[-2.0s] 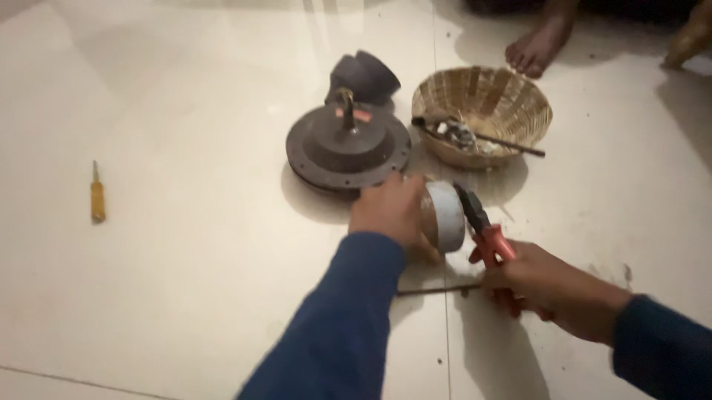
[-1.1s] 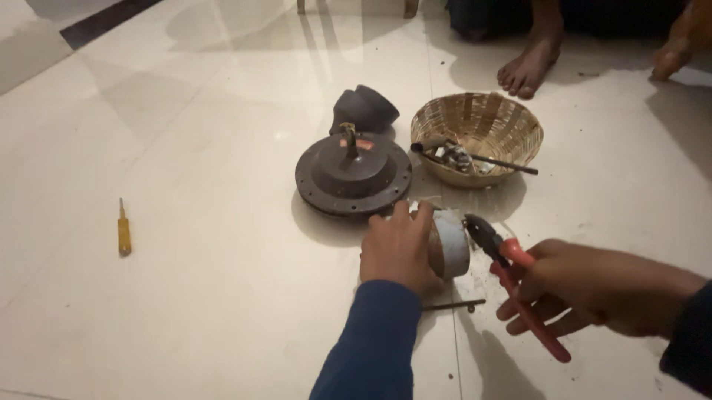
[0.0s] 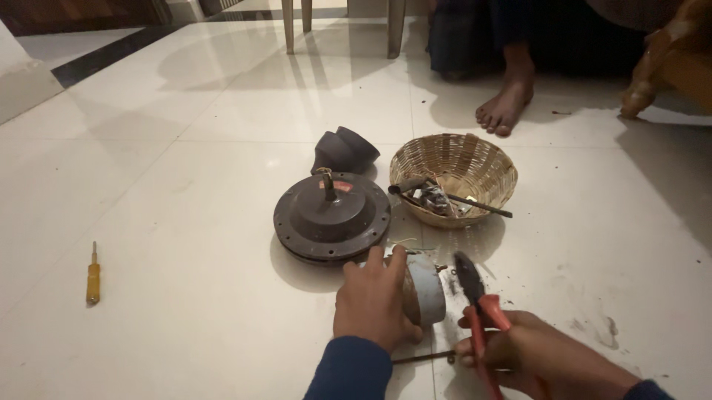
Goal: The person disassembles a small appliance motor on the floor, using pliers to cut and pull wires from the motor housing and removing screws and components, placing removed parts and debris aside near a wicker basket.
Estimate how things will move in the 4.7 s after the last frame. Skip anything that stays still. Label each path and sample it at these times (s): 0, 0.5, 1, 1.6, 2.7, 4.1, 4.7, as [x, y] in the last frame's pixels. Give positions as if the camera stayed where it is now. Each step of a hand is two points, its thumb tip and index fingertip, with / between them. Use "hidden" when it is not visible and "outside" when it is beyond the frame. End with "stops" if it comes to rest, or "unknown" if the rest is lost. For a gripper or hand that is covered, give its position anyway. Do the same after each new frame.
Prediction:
red-handled pliers: [485, 314] [476, 323] [477, 294] [476, 309] stops
left hand: [413, 340]/[399, 255] [418, 339]/[404, 252] [418, 342]/[405, 254] [418, 323]/[408, 245] [397, 307]/[405, 246] [393, 291]/[403, 244] [394, 294]/[409, 246]
right hand: [476, 355]/[465, 328] [479, 343]/[475, 331] [476, 301]/[484, 305] [458, 240]/[458, 248] [452, 243]/[455, 254] [458, 278]/[458, 275] [457, 255]/[453, 268]

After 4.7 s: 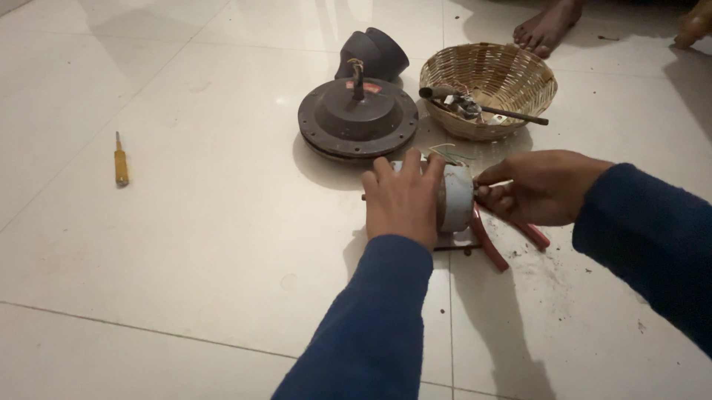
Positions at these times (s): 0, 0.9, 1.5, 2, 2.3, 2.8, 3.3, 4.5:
left hand: [413, 205]/[432, 160] [419, 203]/[437, 163] [423, 191]/[438, 155] [430, 194]/[442, 158] [427, 200]/[443, 161] [426, 200]/[443, 159] [425, 206]/[444, 161] [423, 223]/[444, 162]
right hand: [479, 173]/[473, 185] [480, 176]/[498, 191] [493, 168]/[487, 182] [485, 179]/[481, 198] [489, 172]/[497, 196] [490, 178]/[490, 190] [487, 184]/[499, 197] [491, 178]/[488, 193]

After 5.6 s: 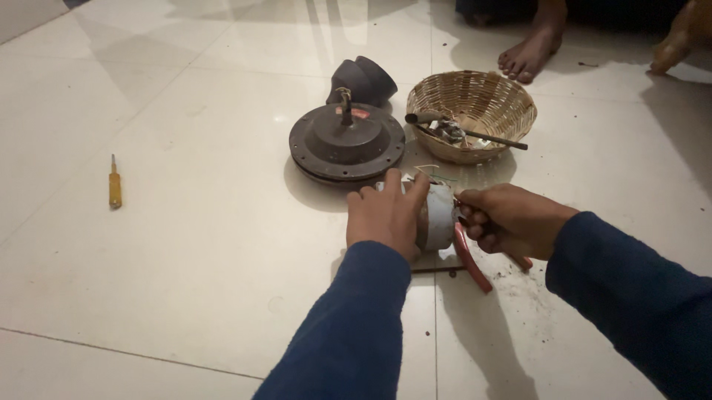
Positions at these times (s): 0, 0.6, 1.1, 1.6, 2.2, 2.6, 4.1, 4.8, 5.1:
right hand: [461, 188]/[474, 210] [469, 181]/[463, 214] [458, 195]/[450, 202] [458, 190]/[464, 207] [461, 200]/[460, 222] [462, 194]/[474, 219] [460, 191]/[460, 212] stops

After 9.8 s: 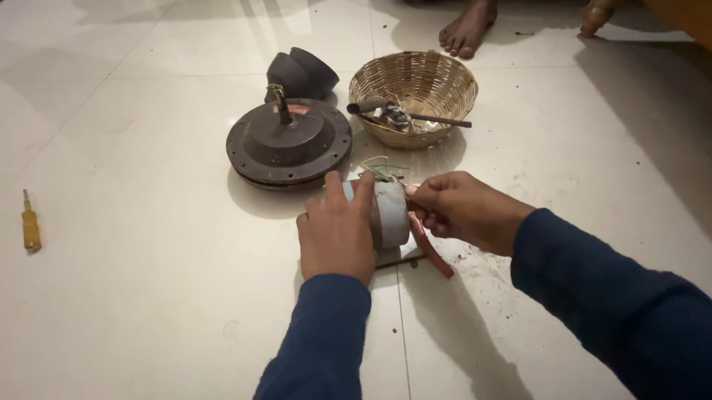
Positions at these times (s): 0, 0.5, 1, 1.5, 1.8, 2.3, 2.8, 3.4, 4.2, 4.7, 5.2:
right hand: [407, 192]/[413, 211] [412, 189]/[408, 198] [415, 188]/[423, 217] [418, 190]/[412, 202] [411, 189]/[422, 212] [409, 195]/[414, 216] [418, 196]/[411, 207] [417, 195]/[421, 210] [411, 191]/[413, 205] [415, 196]/[423, 211] [415, 186]/[425, 204]

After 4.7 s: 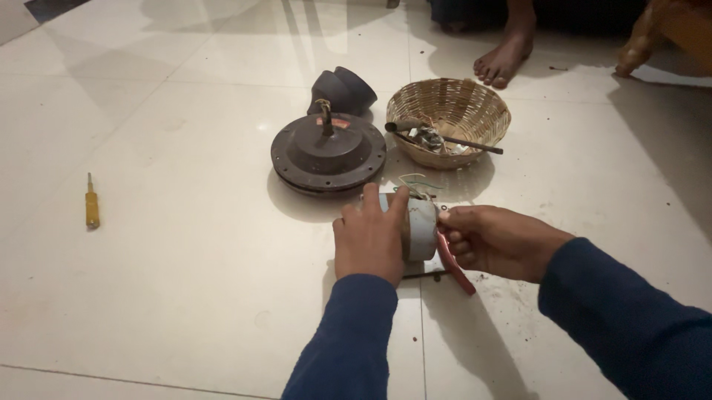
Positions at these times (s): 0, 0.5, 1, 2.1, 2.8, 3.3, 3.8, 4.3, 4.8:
left hand: [382, 239]/[399, 190] [383, 233]/[400, 189] [380, 236]/[399, 190] [382, 233]/[400, 185] [382, 224]/[400, 184] [382, 230]/[400, 186] stops
right hand: [443, 212]/[449, 227] [443, 204]/[452, 221] [437, 210]/[440, 228] [450, 229]/[453, 247] [441, 201]/[434, 212] [439, 206]/[429, 216] [438, 215]/[434, 224] [443, 210]/[432, 229] [435, 250]/[432, 265]

